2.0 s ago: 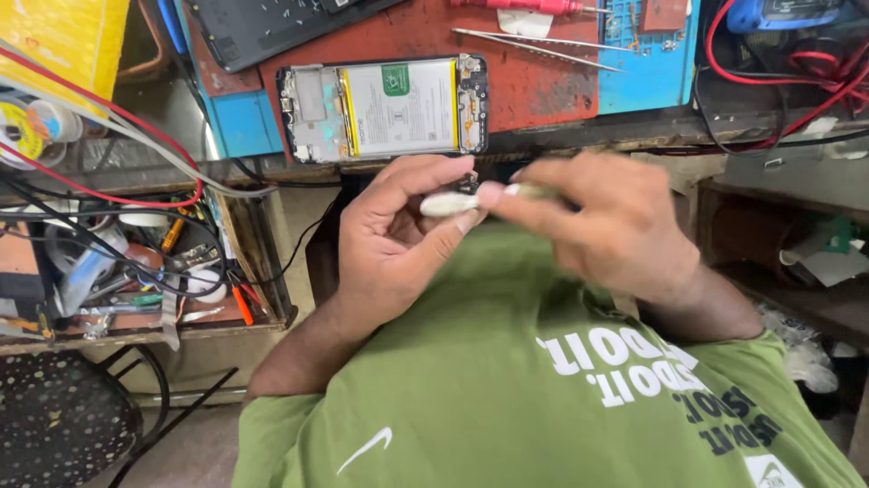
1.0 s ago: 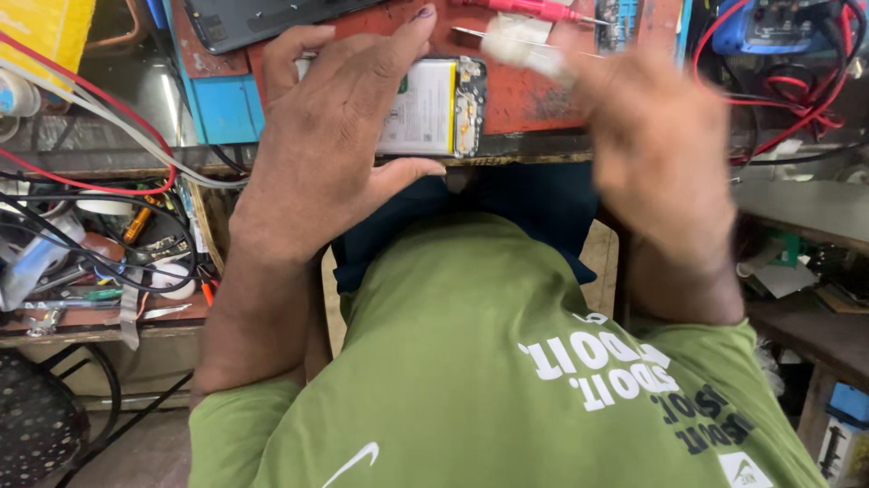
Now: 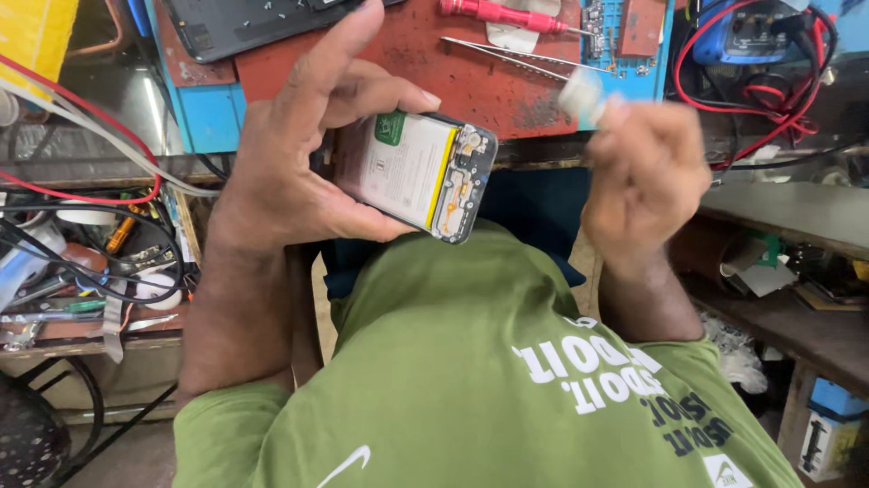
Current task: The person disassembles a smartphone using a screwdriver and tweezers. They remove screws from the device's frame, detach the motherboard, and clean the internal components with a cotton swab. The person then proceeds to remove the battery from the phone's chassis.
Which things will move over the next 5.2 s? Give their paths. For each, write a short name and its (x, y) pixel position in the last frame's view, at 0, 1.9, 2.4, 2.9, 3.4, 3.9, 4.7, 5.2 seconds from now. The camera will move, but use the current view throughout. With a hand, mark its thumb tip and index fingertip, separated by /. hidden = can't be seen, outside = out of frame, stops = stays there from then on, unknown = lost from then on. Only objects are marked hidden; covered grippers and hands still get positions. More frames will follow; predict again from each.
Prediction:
opened smartphone chassis with battery: (396, 165) (395, 163) (374, 184) (363, 160) (397, 100) (429, 93) stops
worn white toothbrush: (625, 125) hidden hidden hidden (672, 17) stops
metal tweezers: (523, 56) (523, 56) (523, 56) (523, 56) (523, 56) (523, 56) (615, 16) (599, 250)
left hand: (424, 230)/(371, 14) (432, 232)/(351, 44) (321, 183)/(341, 143) (314, 179)/(282, 86) (291, 151)/(289, 60) (381, 187)/(355, 159) (466, 187)/(432, 124) (484, 249)/(496, 237)

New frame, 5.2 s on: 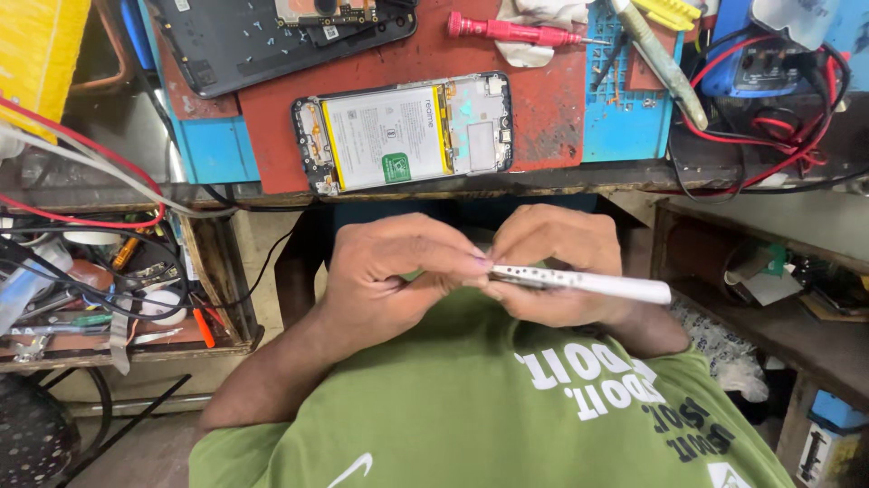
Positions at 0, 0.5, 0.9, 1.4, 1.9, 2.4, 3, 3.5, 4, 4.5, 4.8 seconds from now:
opened smartphone chassis with battery: (403, 134) (403, 134) (428, 135) (430, 138) (422, 142) (419, 147) (399, 169) (378, 188) (369, 183) (367, 190) (364, 194)
metal tweezers: (577, 282) (638, 148) (537, 178) (542, 176) (550, 166) (550, 167) (550, 175) (535, 178) (531, 173) (513, 197) (504, 205)
left hand: (471, 272)/(482, 262) (469, 187)/(469, 117) (459, 203)/(451, 122) (457, 202)/(446, 131) (460, 202)/(447, 128) (455, 205)/(446, 134) (434, 227)/(438, 154) (416, 231)/(424, 156) (416, 226)/(423, 150) (408, 230)/(421, 152) (412, 227)/(415, 157)
right hand: (493, 287)/(512, 264) (599, 160)/(613, 149) (506, 159)/(522, 143) (510, 157)/(524, 144) (525, 157)/(525, 138) (530, 154)/(524, 140) (535, 160)/(527, 149) (520, 157)/(520, 150) (520, 157)/(514, 143) (501, 168)/(497, 166) (502, 179)/(496, 176)

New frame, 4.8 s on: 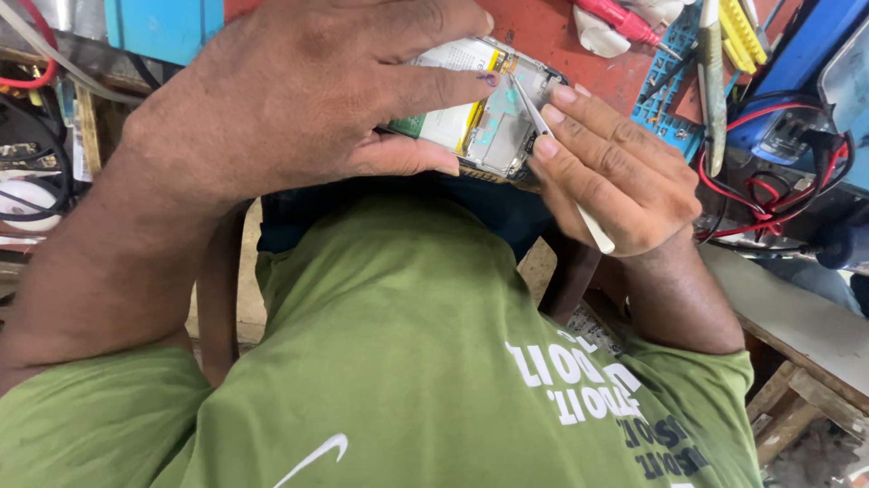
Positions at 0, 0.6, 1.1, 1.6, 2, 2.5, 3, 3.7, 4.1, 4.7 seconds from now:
opened smartphone chassis with battery: (445, 98) (441, 90) (429, 99) (479, 105) (425, 87) (395, 114) (390, 112) (393, 105) (387, 114) (370, 117)
metal tweezers: (563, 167) (576, 155) (663, 170) (652, 162) (650, 199) (648, 248) (593, 261) (557, 256) (557, 247) (535, 240)
left hand: (434, 168)/(478, 79) (423, 170)/(476, 72) (416, 162)/(469, 81) (484, 220)/(513, 42) (449, 155)/(454, 100) (440, 172)/(414, 101) (446, 175)/(417, 113) (445, 162)/(415, 94) (439, 167)/(407, 107) (427, 171)/(399, 112)
right hand: (546, 139)/(548, 133) (552, 142)/(549, 123) (657, 169)/(666, 143) (585, 162)/(571, 151) (554, 186)/(551, 174) (583, 235)/(625, 222) (521, 232)/(572, 240) (500, 216)/(537, 233) (509, 228)/(540, 240) (493, 224)/(535, 228)

